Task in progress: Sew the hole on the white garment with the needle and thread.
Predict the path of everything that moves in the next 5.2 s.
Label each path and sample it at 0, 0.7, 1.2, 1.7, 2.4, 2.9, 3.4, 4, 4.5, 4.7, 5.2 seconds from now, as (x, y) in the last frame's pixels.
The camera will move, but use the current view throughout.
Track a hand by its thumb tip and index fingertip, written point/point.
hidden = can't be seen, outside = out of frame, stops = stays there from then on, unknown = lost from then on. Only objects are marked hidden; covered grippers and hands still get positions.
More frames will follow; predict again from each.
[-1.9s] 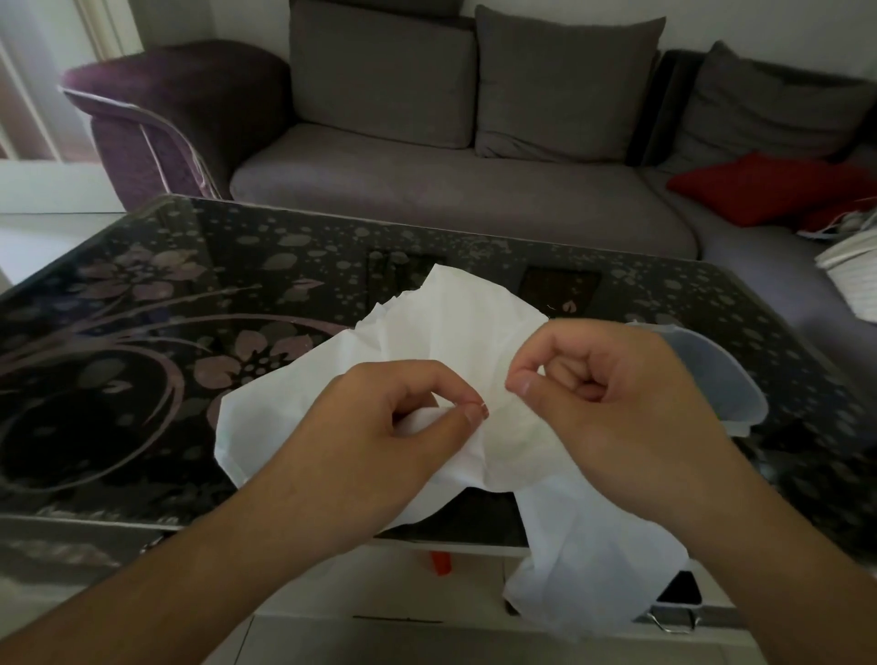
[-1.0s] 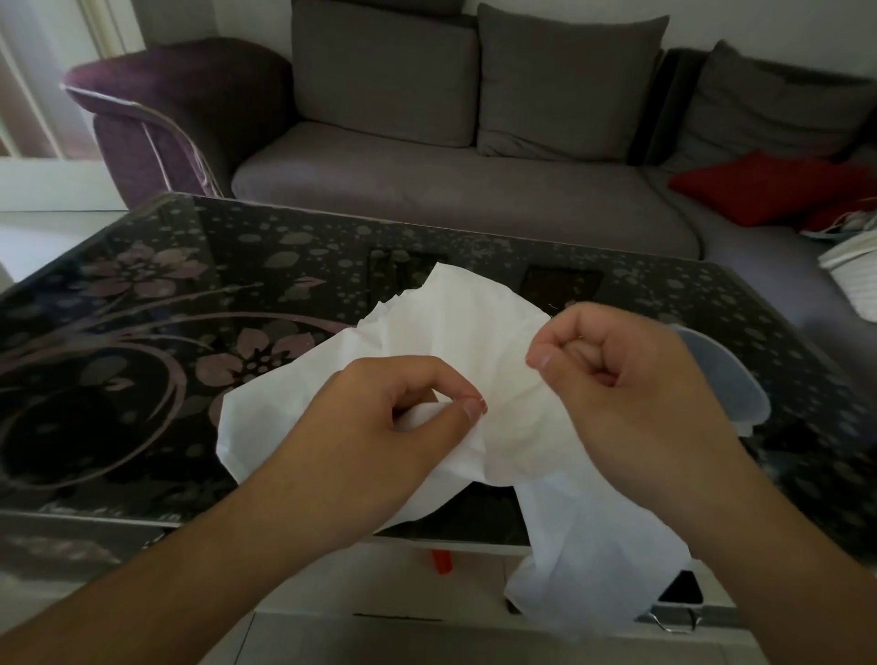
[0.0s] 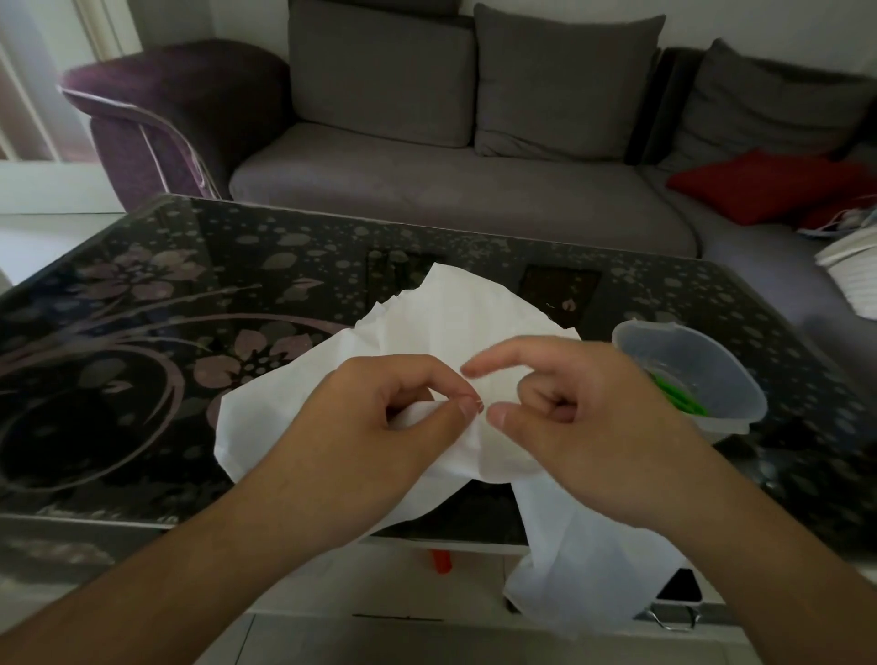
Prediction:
white garment: (478, 431) (480, 430) (480, 428) (473, 425) (467, 427) (467, 427) (466, 428) (461, 430) (466, 434) stops
left hand: (476, 400)/(491, 412) (474, 395)/(486, 407) (464, 399)/(474, 424) (448, 379)/(465, 400) (459, 389)/(480, 386) (453, 385)/(471, 404) (450, 381)/(469, 398) (455, 389)/(476, 403) (461, 393)/(481, 401) (464, 396)/(477, 407) (465, 396)/(478, 408)
right hand: (484, 400)/(466, 378) (539, 350)/(537, 367) (555, 327)/(553, 344) (576, 328)/(562, 338) (481, 366)/(460, 385) (540, 344)/(490, 348) (524, 362)/(505, 352) (475, 403)/(480, 411) (486, 404)/(486, 411) stops

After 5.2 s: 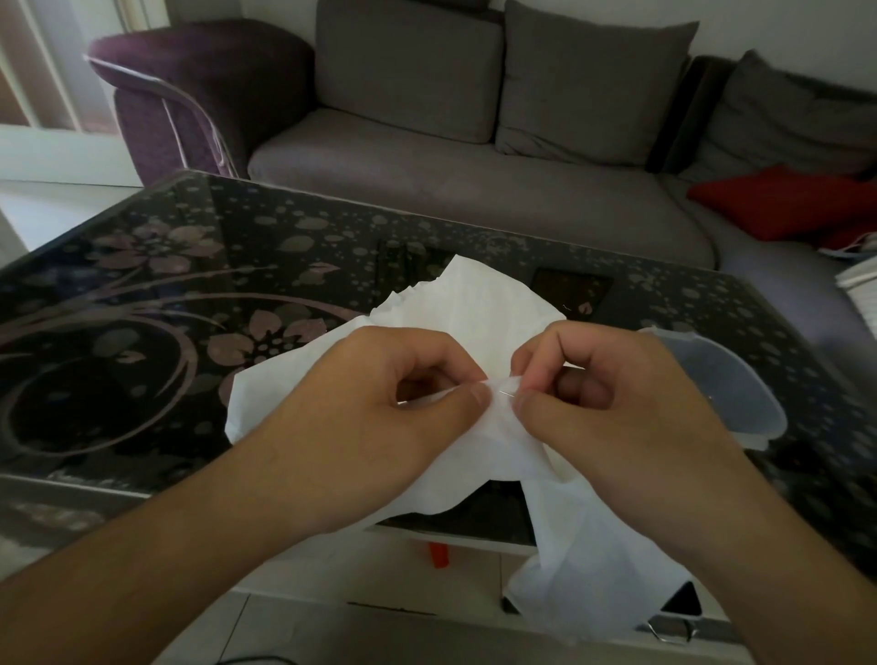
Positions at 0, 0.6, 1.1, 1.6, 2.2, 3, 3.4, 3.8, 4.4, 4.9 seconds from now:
sewing needle with white thread: (507, 395) (508, 396) (506, 396) (506, 397) (541, 410) (543, 387) (536, 390) (537, 405) (533, 414) (540, 402)
left hand: (491, 390)/(501, 403) (497, 397)/(504, 409) (494, 397)/(501, 415) (489, 396)/(497, 411) (495, 404)/(504, 420) (491, 392)/(501, 411) (488, 393)/(498, 407) (495, 405)/(506, 425) (507, 411)/(513, 433) (502, 401)/(511, 420)
right hand: (511, 404)/(515, 408) (512, 403)/(515, 402) (510, 398)/(515, 399) (500, 397)/(515, 398) (499, 407)/(515, 409) (506, 402)/(524, 401) (504, 410)/(525, 412) (512, 431)/(531, 430) (508, 443)/(519, 435) (513, 432)/(508, 434)

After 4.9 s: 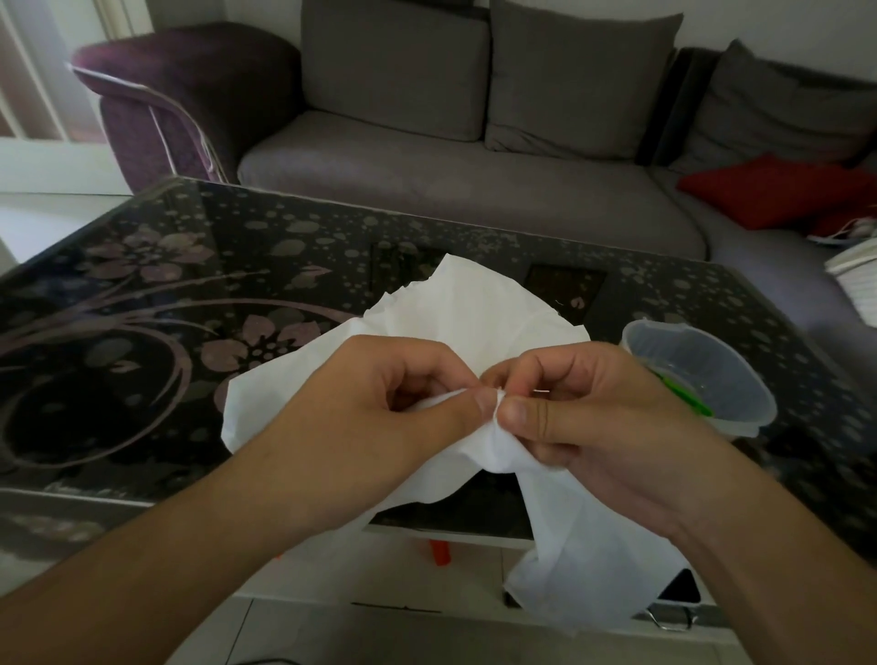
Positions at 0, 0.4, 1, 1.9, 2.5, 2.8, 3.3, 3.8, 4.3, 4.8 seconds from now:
white garment: (486, 433) (480, 417) (485, 413) (485, 409) (485, 413) stops
sewing needle with white thread: (526, 394) (501, 381) (500, 370) (498, 359) (493, 364) (481, 375) (500, 364) (598, 296) (574, 319) (555, 337)
left hand: (489, 394)/(499, 412) (482, 371)/(486, 391) (484, 368)/(495, 393) (471, 355)/(485, 377) (478, 362)/(488, 385) (475, 377)/(490, 397) (478, 375)/(492, 397) (464, 370)/(478, 390) (476, 377)/(484, 394) (457, 366)/(463, 384)
right hand: (500, 424)/(496, 426) (499, 392)/(480, 385) (502, 388)/(498, 385) (520, 362)/(509, 358) (507, 360)/(488, 315) (483, 379)/(472, 375) (506, 364)/(503, 358) (585, 308)/(570, 311) (503, 379)/(514, 361) (523, 375)/(535, 387)

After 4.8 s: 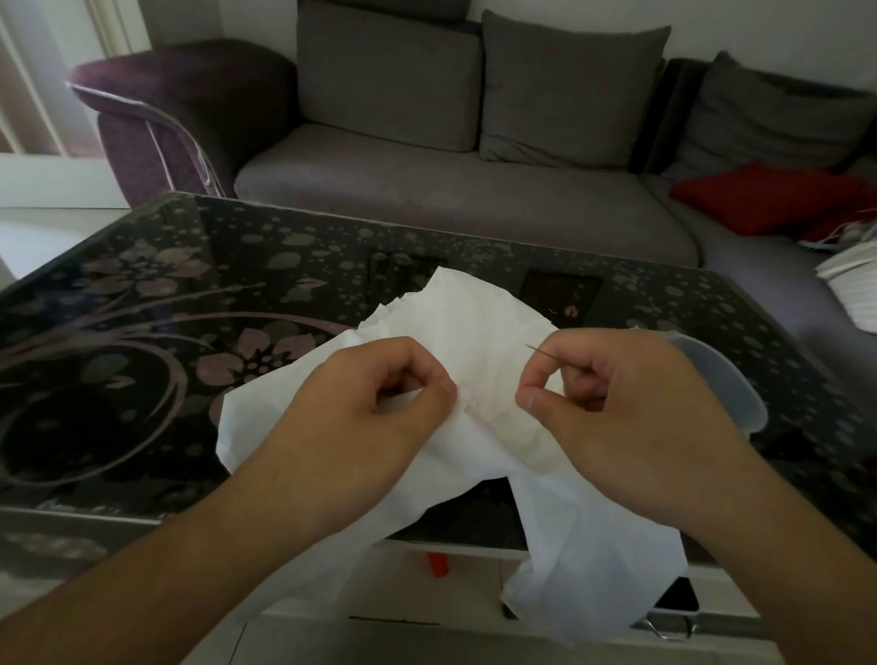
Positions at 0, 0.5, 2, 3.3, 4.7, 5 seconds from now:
sewing needle with white thread: (545, 354) hidden hidden hidden (525, 345) (500, 370)
left hand: (450, 383)/(456, 401) (485, 404)/(492, 416) (474, 402)/(482, 415) (465, 399)/(473, 414) (455, 391)/(477, 404) (458, 389)/(483, 397)
right hand: (515, 390)/(527, 403) (570, 331)/(570, 346) (493, 389)/(495, 408) (575, 349)/(562, 360) (546, 347)/(535, 358) (516, 360)/(511, 389)

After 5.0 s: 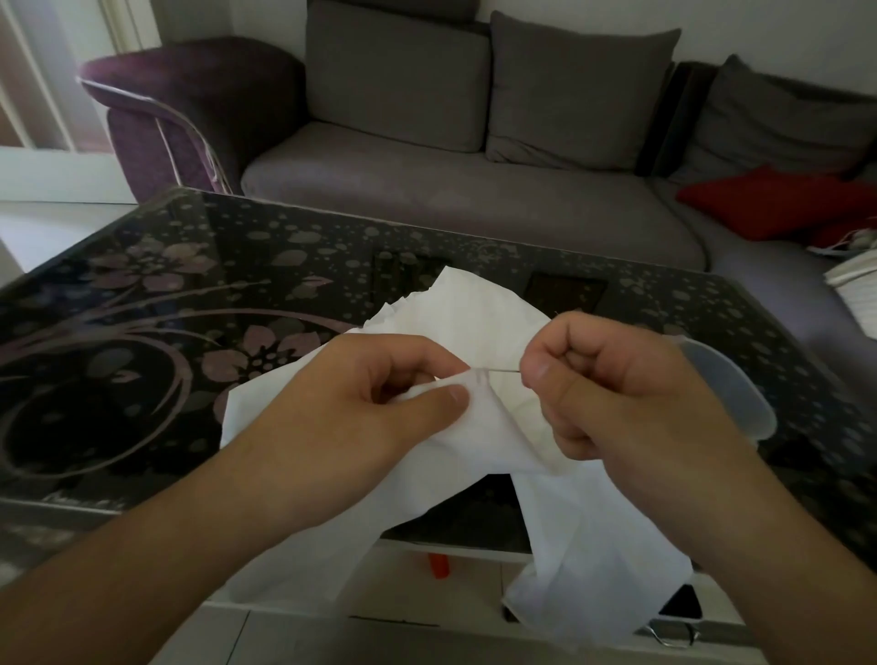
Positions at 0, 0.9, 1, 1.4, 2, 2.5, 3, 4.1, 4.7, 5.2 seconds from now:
sewing needle with white thread: (507, 370) (483, 392) (486, 388) (506, 357) (512, 389) (514, 394) (515, 390) (516, 388) (500, 387) (495, 389)
left hand: (464, 389)/(489, 398) (466, 392)/(494, 394) (465, 392)/(494, 396) (467, 391)/(492, 394) (469, 394)/(498, 393) (473, 397)/(501, 399) (470, 394)/(492, 406) (470, 391)/(482, 416) stops
right hand: (523, 360)/(518, 389) (484, 379)/(513, 401) (497, 377)/(511, 402) (528, 355)/(506, 374) (491, 374)/(497, 406) (492, 384)/(489, 414) (502, 379)/(496, 407) (490, 378)/(500, 410) (504, 380)/(512, 414) (497, 391)/(500, 421)

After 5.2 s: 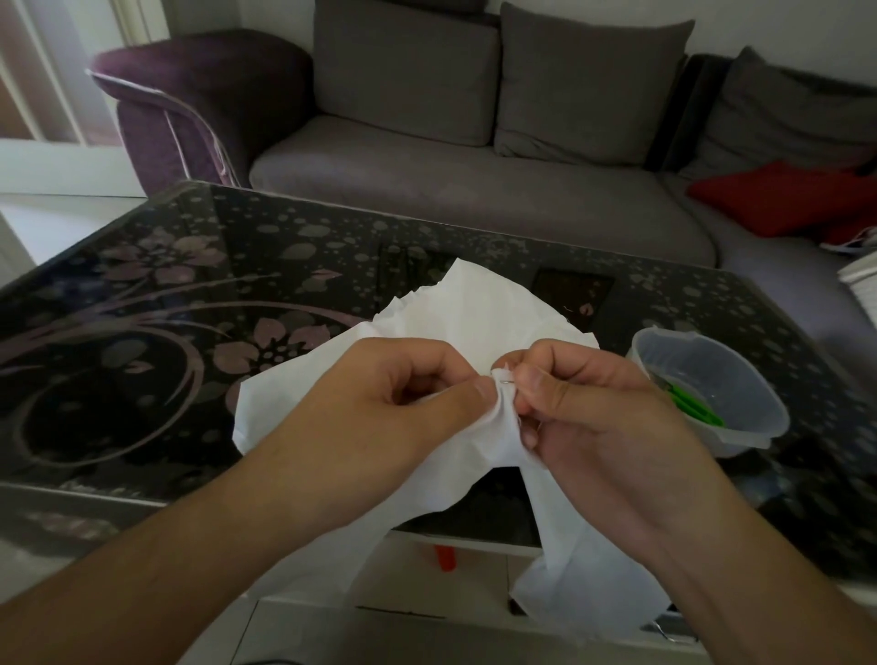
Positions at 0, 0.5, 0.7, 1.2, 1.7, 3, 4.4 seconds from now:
sewing needle with white thread: (510, 381) (505, 384) (503, 386) (500, 364) (514, 383) (507, 384) hidden
left hand: (493, 382)/(494, 413) (495, 384)/(500, 420) (493, 382)/(497, 416) (480, 361)/(496, 391) (508, 380)/(515, 412) (499, 380)/(504, 408) (476, 380)/(475, 408)
right hand: (512, 384)/(515, 414) (505, 376)/(507, 413) (494, 372)/(498, 415) (527, 371)/(504, 372) (519, 384)/(498, 388) (495, 398)/(471, 348) (546, 342)/(535, 345)

